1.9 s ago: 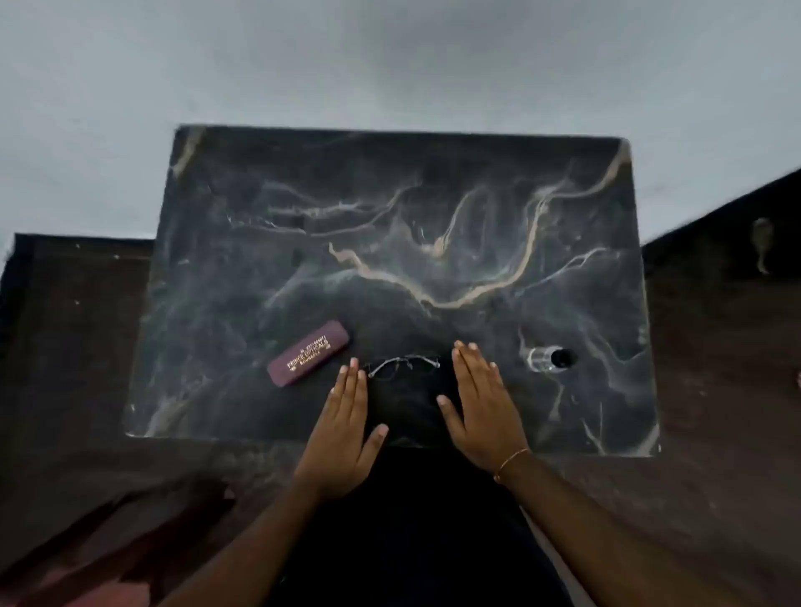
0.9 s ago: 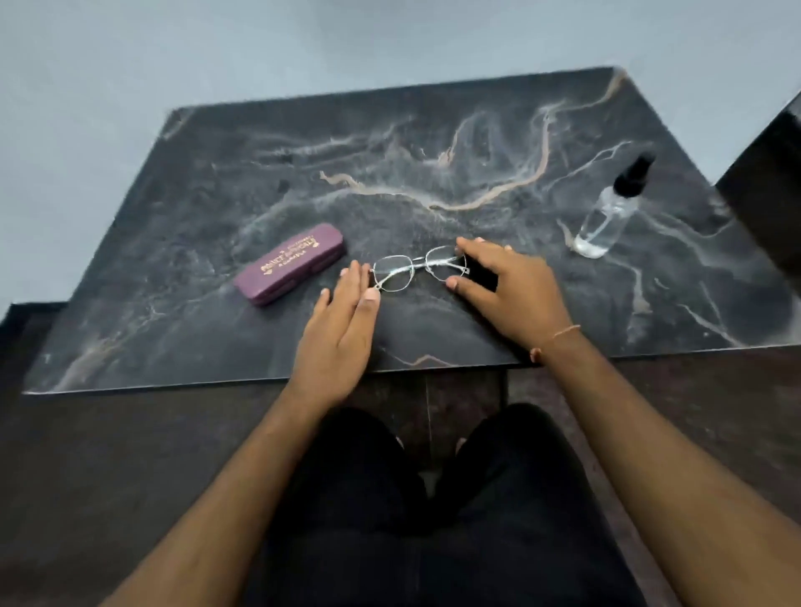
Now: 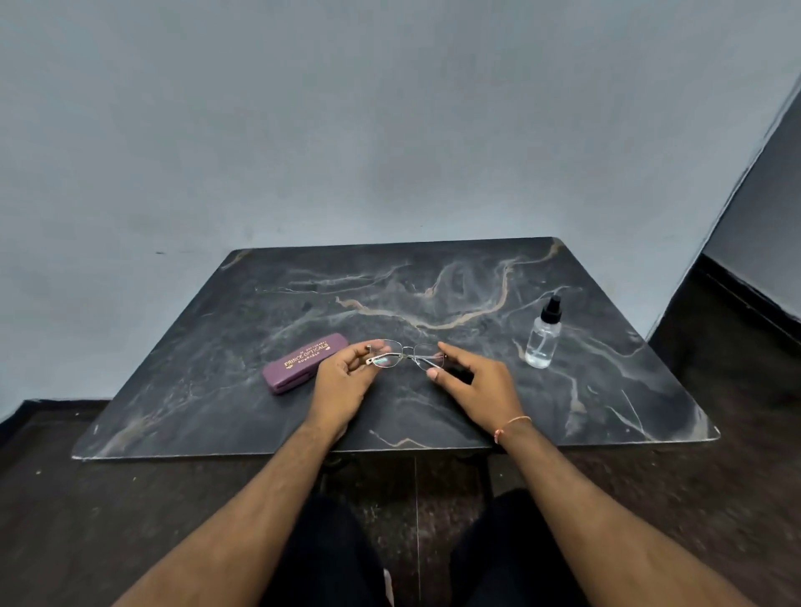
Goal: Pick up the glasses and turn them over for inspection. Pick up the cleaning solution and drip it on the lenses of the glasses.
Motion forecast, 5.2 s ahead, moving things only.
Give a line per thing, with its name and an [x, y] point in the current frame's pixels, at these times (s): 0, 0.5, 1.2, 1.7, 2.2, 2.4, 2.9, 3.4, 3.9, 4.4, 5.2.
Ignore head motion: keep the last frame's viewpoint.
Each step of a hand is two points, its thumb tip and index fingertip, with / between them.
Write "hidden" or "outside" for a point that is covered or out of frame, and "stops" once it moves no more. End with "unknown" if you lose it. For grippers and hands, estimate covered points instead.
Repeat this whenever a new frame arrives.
wire-frame eyeglasses: [407, 354] [406, 353] [420, 341] [425, 337] [431, 342] [427, 344] [420, 350] [415, 351] [418, 348] stops
clear spray bottle with black cap: [544, 334] [544, 334] [544, 334] [544, 334] [544, 334] [544, 334] [544, 334] [544, 334] [544, 334] [544, 334] [504, 344]
left hand: [384, 365]/[384, 347] [390, 362]/[388, 347] [373, 353]/[380, 336] [374, 351]/[382, 330] [381, 352]/[393, 336] [383, 350]/[393, 336] [372, 348]/[383, 357] [368, 344]/[380, 358] [371, 345]/[385, 359] [369, 344]/[380, 356] [369, 342]/[380, 354]
right hand: [429, 373]/[438, 344] [433, 368]/[441, 336] [448, 358]/[457, 329] [456, 354]/[463, 331] [458, 353]/[463, 327] [457, 355]/[461, 326] [448, 363]/[451, 333] [441, 370]/[446, 331] [445, 365]/[447, 327] [490, 346]/[504, 319] [486, 347]/[524, 298]

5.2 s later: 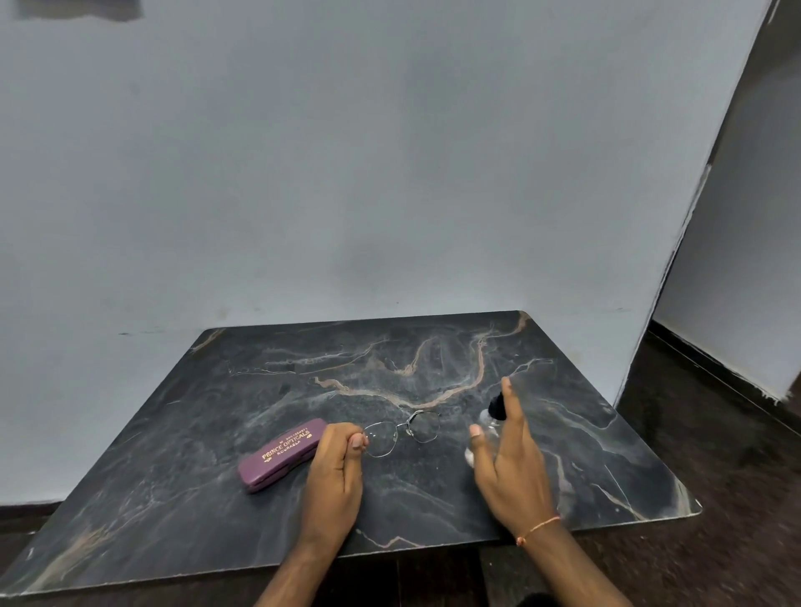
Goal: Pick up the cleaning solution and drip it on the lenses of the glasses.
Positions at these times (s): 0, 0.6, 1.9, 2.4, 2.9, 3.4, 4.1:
clear spray bottle with black cap: [489, 426] [373, 471] [452, 452] [431, 453] [410, 461] [400, 463] [526, 442]
right hand: [473, 429]/[506, 381] [363, 488]/[369, 427] [431, 448]/[466, 395] [424, 450]/[428, 399] [406, 463]/[413, 407] [401, 462]/[408, 407] [508, 436]/[531, 400]

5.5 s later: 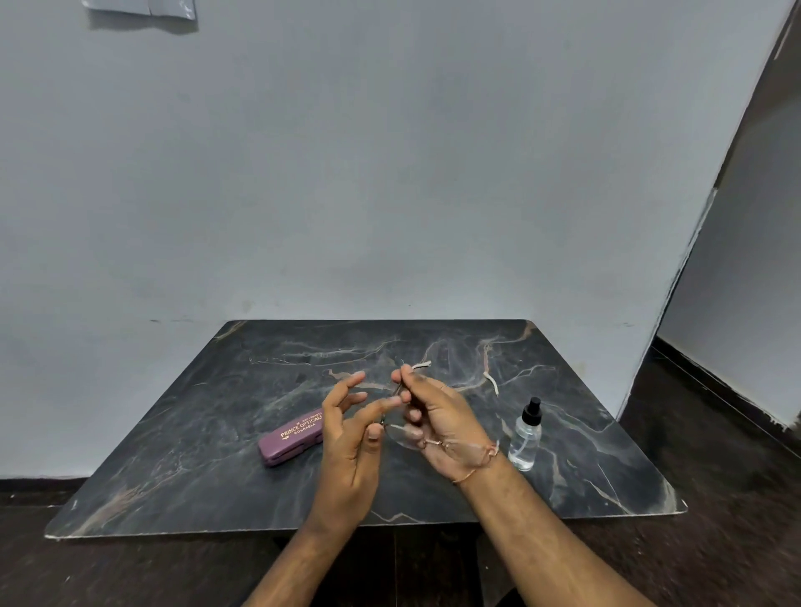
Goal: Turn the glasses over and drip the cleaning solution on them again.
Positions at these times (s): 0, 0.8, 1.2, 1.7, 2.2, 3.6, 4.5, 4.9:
wire-frame eyeglasses: [433, 441] [430, 441] [414, 437] [418, 421] [408, 413] [401, 423] stops
clear spray bottle with black cap: [526, 437] [526, 437] [526, 437] [526, 437] [516, 422] [446, 441] [443, 436] [451, 438]
left hand: [374, 414]/[397, 395] [410, 456]/[414, 439] [387, 448]/[387, 444] [386, 430]/[388, 418] [383, 429]/[383, 416] stops
right hand: [401, 371]/[389, 380] [457, 353]/[455, 377] [460, 377]/[454, 397] [503, 428]/[515, 407] [501, 437]/[541, 388] [441, 439]/[441, 401] [436, 430]/[431, 394] [442, 436]/[438, 405]

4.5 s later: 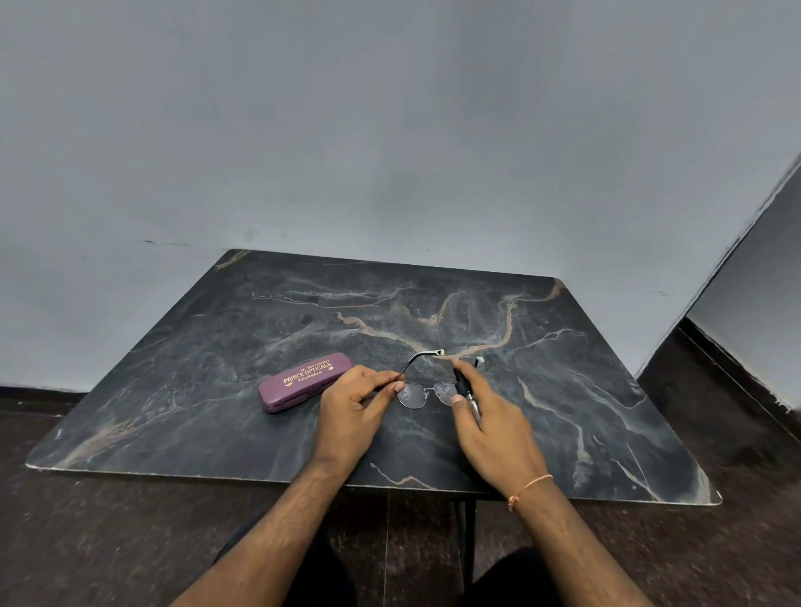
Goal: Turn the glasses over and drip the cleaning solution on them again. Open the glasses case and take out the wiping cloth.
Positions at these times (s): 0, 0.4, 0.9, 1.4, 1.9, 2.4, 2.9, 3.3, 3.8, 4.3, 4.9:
wire-frame eyeglasses: [428, 392] [430, 392] [430, 391] [435, 392] [442, 404] [444, 372] [450, 379] [453, 381] [440, 386] stops
clear spray bottle with black cap: [468, 403] [475, 405] [568, 392] [575, 398] stops
purple glasses case: [304, 380] [304, 380] [304, 380] [304, 380] [304, 380] [304, 380] [304, 380] [304, 380] [304, 380] [314, 383] [316, 395]
left hand: [398, 384]/[398, 373] [397, 384]/[397, 372] [396, 384]/[397, 372] [396, 386]/[396, 373] [399, 391]/[402, 382] [395, 386]/[400, 381] [400, 396]/[403, 382] [392, 399]/[407, 378] [318, 408]/[288, 360] [316, 406]/[294, 370] [321, 423]/[297, 376]
right hand: [459, 395]/[457, 355] [465, 402]/[462, 367] [557, 385]/[587, 347] [560, 400]/[606, 370] [490, 354]/[466, 385] [500, 409]/[492, 410] [491, 438]/[492, 440] [487, 440]/[493, 436] [500, 426]/[508, 407] [359, 408]/[352, 374] [340, 402]/[321, 375]

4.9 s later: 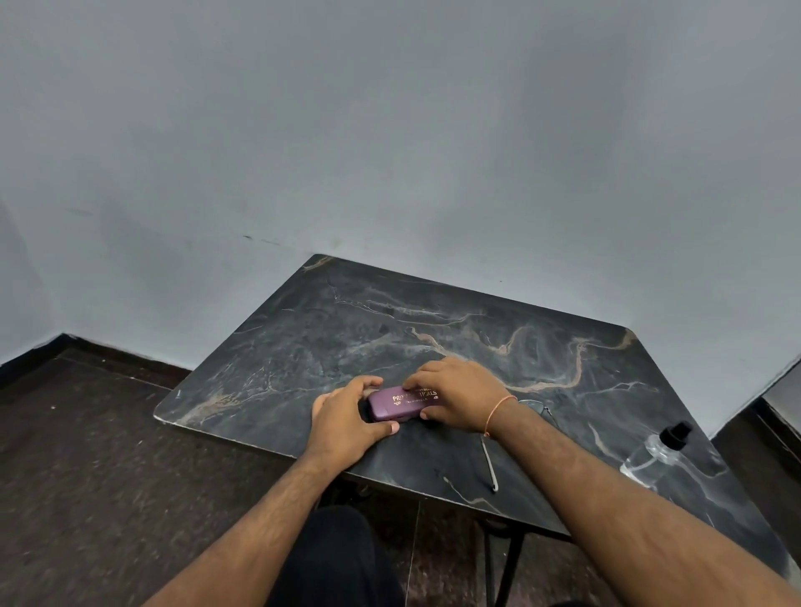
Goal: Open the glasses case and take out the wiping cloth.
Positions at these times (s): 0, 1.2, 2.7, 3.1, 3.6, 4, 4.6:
purple glasses case: [400, 403] [403, 387] [401, 385] [403, 389] [397, 387] stops
white wiping cloth: hidden [402, 404] [477, 373] [539, 395] [541, 426] [545, 428] [554, 451]
left hand: [402, 430]/[383, 382] [401, 423]/[366, 348] [400, 412]/[370, 371] [398, 407]/[388, 380] [527, 418]/[529, 413] [538, 413]/[539, 405] [539, 425]/[544, 405]
right hand: [421, 413]/[404, 385] [433, 394]/[447, 388] [490, 368]/[489, 370] [548, 379]/[548, 366] [570, 388]/[570, 360] [548, 420]/[538, 399] [557, 438]/[563, 436]

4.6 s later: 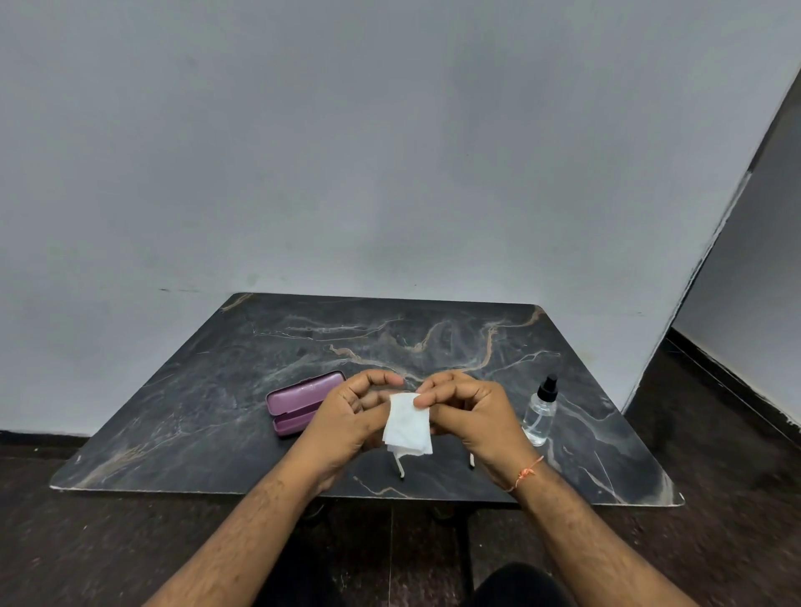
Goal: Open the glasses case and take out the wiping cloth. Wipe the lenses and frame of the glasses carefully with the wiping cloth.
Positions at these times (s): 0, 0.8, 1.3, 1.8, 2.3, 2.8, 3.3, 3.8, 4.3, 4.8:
wire-frame eyeglasses: [400, 467] [400, 467] [400, 467] [400, 467] [424, 391] [420, 400] stops
white wiping cloth: [408, 423] [410, 429] [411, 438] [438, 439] [453, 435] [456, 419] [417, 422] [410, 427] [408, 424] [404, 420]
left hand: [403, 404]/[405, 385] [408, 418]/[411, 411] [402, 426]/[406, 416] [379, 406]/[396, 385] [391, 415]/[392, 408] [393, 424]/[393, 421] [388, 436]/[394, 429] stops
right hand: [422, 412]/[419, 408] [424, 420]/[419, 415] [416, 425]/[413, 423] [448, 428]/[446, 431] [461, 425]/[462, 428] [453, 420]/[460, 413] [412, 421]/[407, 419] [405, 426]/[406, 434] [405, 427]/[403, 422] [406, 430]/[400, 427]

